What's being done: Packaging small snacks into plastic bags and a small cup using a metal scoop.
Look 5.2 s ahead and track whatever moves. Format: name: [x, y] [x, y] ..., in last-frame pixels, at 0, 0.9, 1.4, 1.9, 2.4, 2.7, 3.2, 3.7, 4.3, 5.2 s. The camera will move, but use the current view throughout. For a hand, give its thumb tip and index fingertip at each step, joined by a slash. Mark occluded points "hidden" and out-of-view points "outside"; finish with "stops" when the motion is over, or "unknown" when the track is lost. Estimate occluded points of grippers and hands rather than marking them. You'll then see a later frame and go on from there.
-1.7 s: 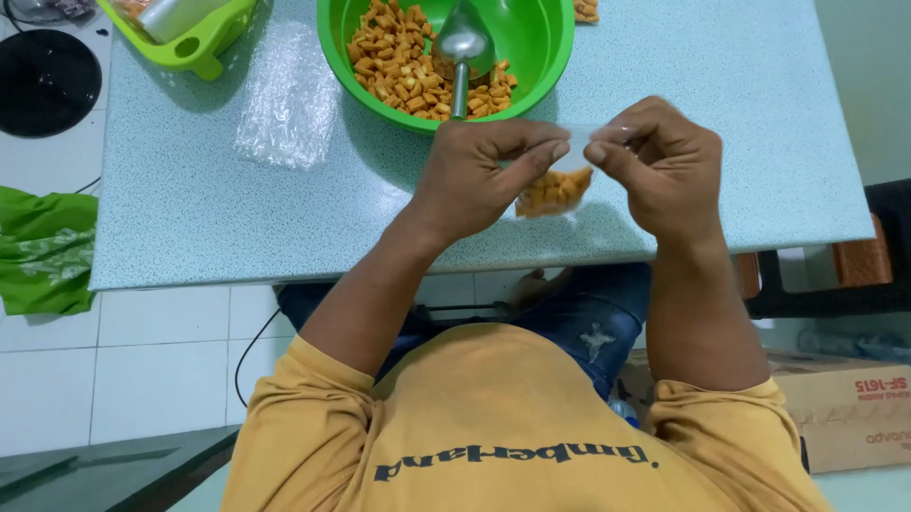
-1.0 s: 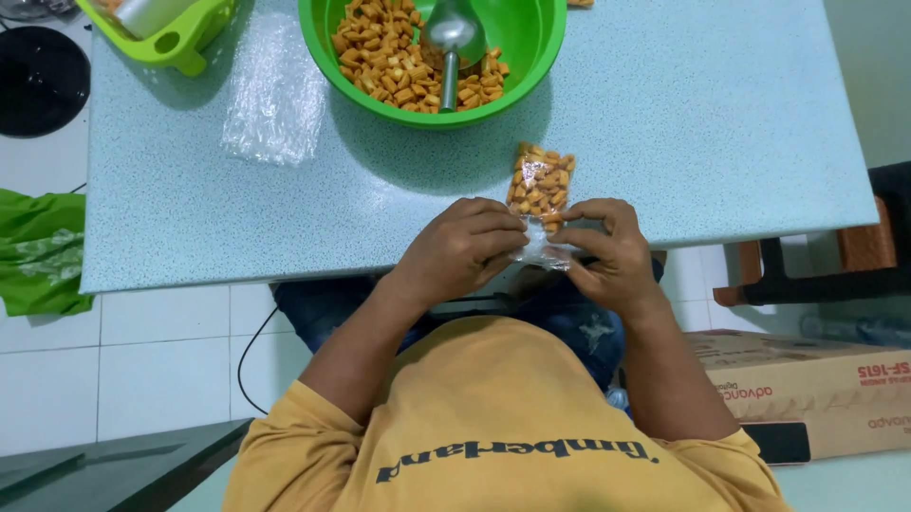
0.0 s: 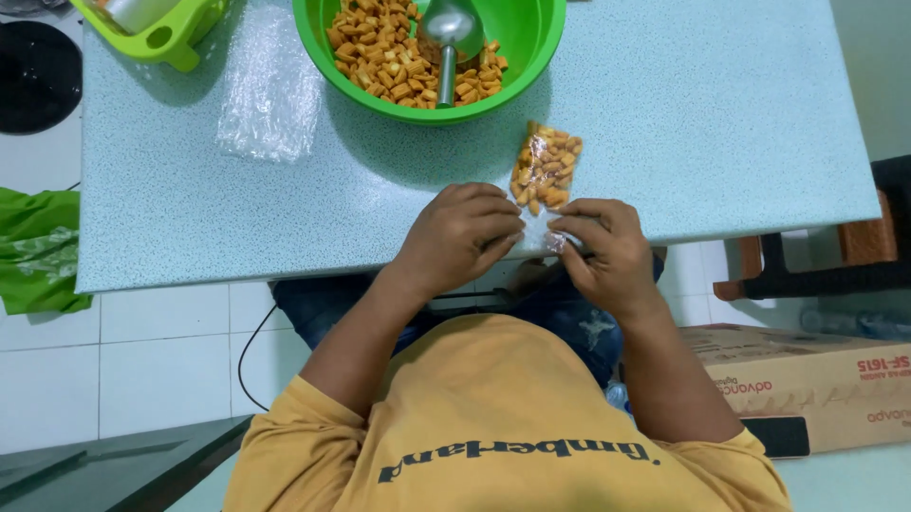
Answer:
small clear bag of orange snacks: [545, 174] [541, 256] [520, 218] [518, 213] [525, 210] [521, 212] [567, 112] [528, 170] [532, 176] [540, 220]
left hand: [516, 231]/[525, 227] [557, 234]/[562, 235] [532, 249]/[538, 211] [537, 247]/[541, 205] [534, 244]/[542, 210] [533, 241]/[540, 201] [548, 126]/[557, 106] [507, 227]/[518, 213] [519, 231]/[514, 223] [520, 197]/[522, 181]
right hand: [553, 230]/[552, 220] [560, 243]/[567, 234] [553, 194]/[549, 189] [529, 161]/[525, 161] [686, 129]/[672, 117] [562, 177]/[561, 172] [596, 104]/[602, 107] [550, 221]/[553, 205] [532, 237]/[551, 202] [589, 200]/[591, 189]

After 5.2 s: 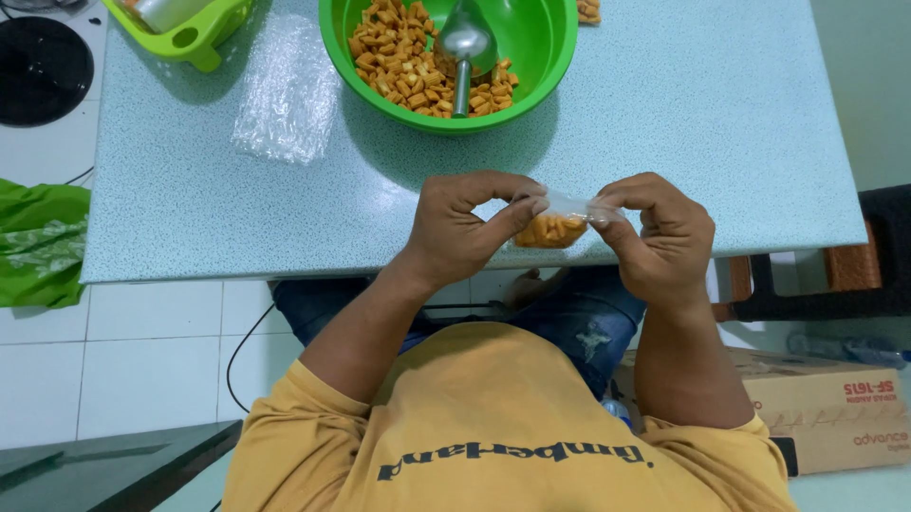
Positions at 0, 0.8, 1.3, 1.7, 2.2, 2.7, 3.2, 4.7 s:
small clear bag of orange snacks: [552, 226] [552, 218] [548, 211] [541, 221] [536, 225] [533, 228] [543, 209] [560, 196]
left hand: [536, 202]/[539, 187] [536, 195]/[543, 184] [514, 203]/[524, 190] [518, 198]/[510, 161] [513, 196]/[509, 167] [536, 252]/[534, 204] [534, 229]/[535, 201] [565, 213]/[562, 189]
right hand: [600, 209]/[602, 199] [607, 212]/[610, 177] [582, 200]/[580, 198] [578, 193]/[583, 174] [529, 244]/[561, 187] [529, 252]/[552, 199] [538, 242]/[569, 160] [574, 187]/[578, 169]

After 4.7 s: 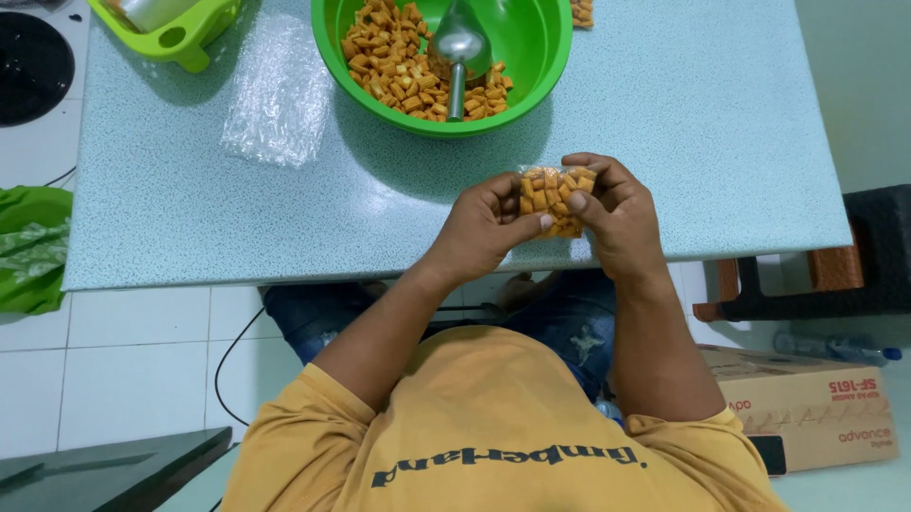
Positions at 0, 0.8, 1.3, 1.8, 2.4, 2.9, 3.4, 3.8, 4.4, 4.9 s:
small clear bag of orange snacks: [555, 199] [563, 194] [574, 160] [649, 19] outside outside [609, 1] [613, 5] outside outside
left hand: [560, 217]/[558, 192] [560, 229]/[555, 184] [572, 189]/[567, 155] [594, 197]/[594, 185] [586, 178]/[585, 180] [585, 177]/[585, 179] [584, 182]/[586, 180] stops
right hand: [569, 190]/[572, 172] [558, 196]/[568, 187] [577, 177]/[586, 168] outside/[666, 28] outside outside outside outside outside [523, 25]/outside

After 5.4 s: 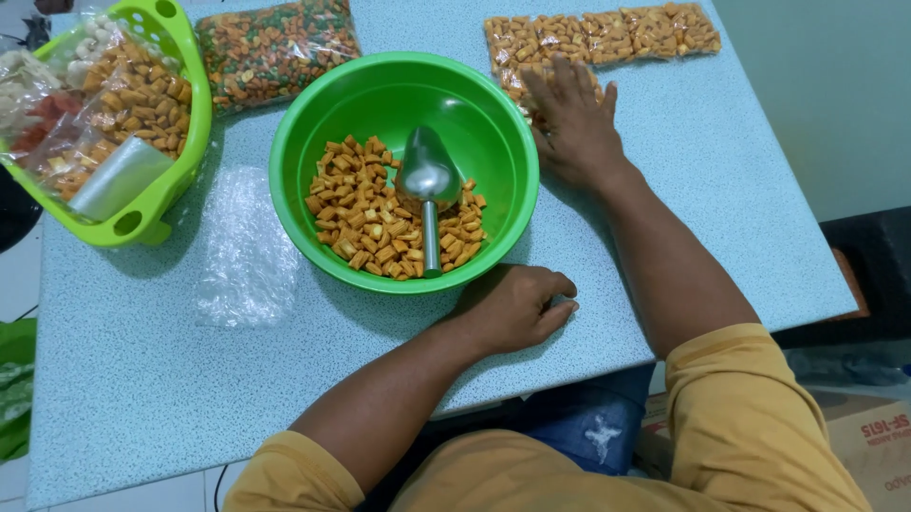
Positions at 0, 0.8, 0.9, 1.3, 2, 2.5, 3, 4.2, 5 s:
left hand: [574, 306]/[576, 295] [575, 307]/[575, 295] [575, 307]/[575, 295] [574, 308]/[574, 295] [573, 307]/[574, 294] [568, 316]/[569, 303] [563, 359]/[564, 349] [291, 292]/[244, 276] [264, 295]/[257, 283]
right hand: [517, 124]/[525, 69] [498, 142]/[516, 73] [486, 162]/[499, 88] [499, 161]/[512, 91] [522, 117]/[543, 51] [609, 84]/[611, 77] [579, 98]/[607, 71] [634, 73]/[651, 51] [620, 89]/[632, 67]

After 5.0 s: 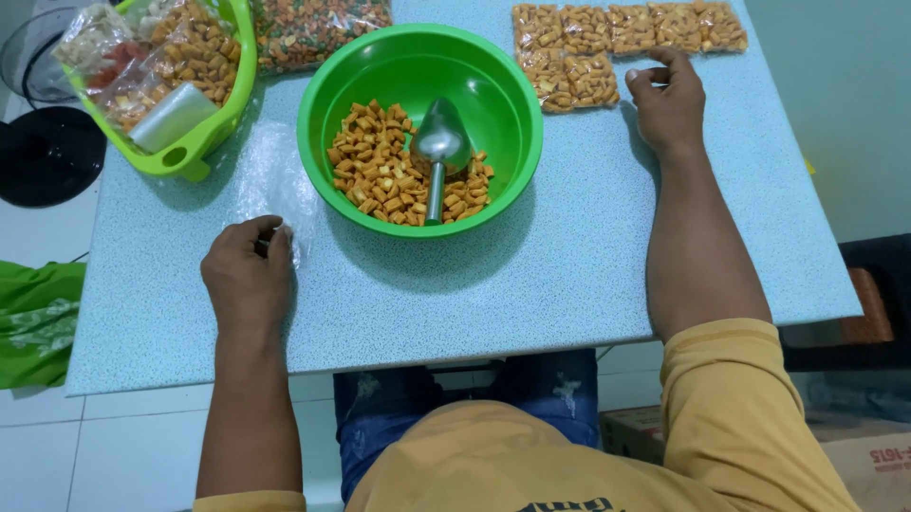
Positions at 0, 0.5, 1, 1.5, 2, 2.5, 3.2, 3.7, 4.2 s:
small clear bag of orange snacks: [592, 81] [592, 81] [592, 81] [597, 106] [594, 107] [605, 130] [579, 147] [570, 161] [567, 156]
left hand: [283, 231]/[278, 220] [298, 234]/[295, 233] [298, 230]/[291, 236] [290, 223]/[285, 225] [562, 347]/[560, 323] [574, 203]/[562, 158] [564, 172]/[556, 153] [554, 191]/[554, 159] [556, 183]/[554, 161]
right hand: [634, 73]/[648, 53] [634, 72]/[644, 57] [624, 60]/[624, 69] [600, 114]/[623, 115] [589, 96]/[625, 100] [606, 125]/[623, 111] [573, 169]/[574, 116] [557, 190]/[555, 141] [560, 192]/[560, 153]

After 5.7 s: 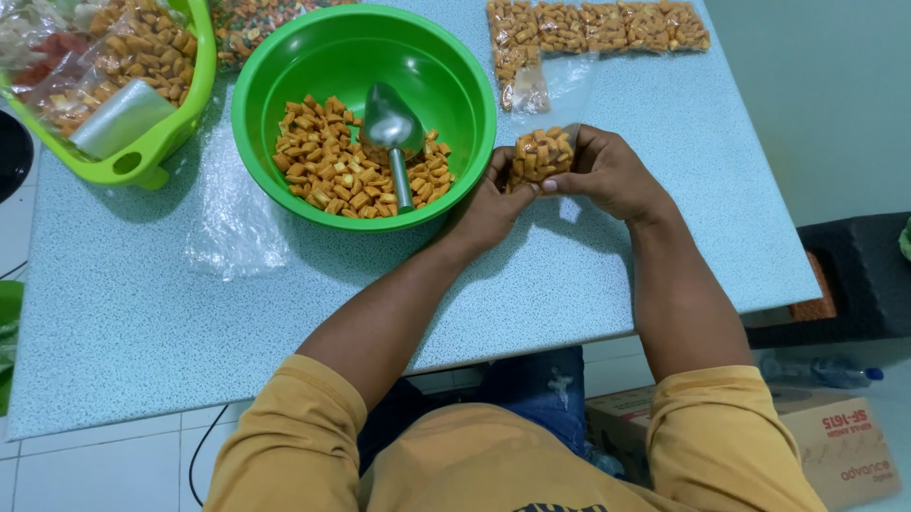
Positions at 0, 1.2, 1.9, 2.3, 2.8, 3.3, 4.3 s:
right hand: [539, 188]/[544, 158] [532, 180]/[548, 162] [544, 177]/[547, 149] [543, 177]/[545, 145] [545, 174]/[546, 147] stops

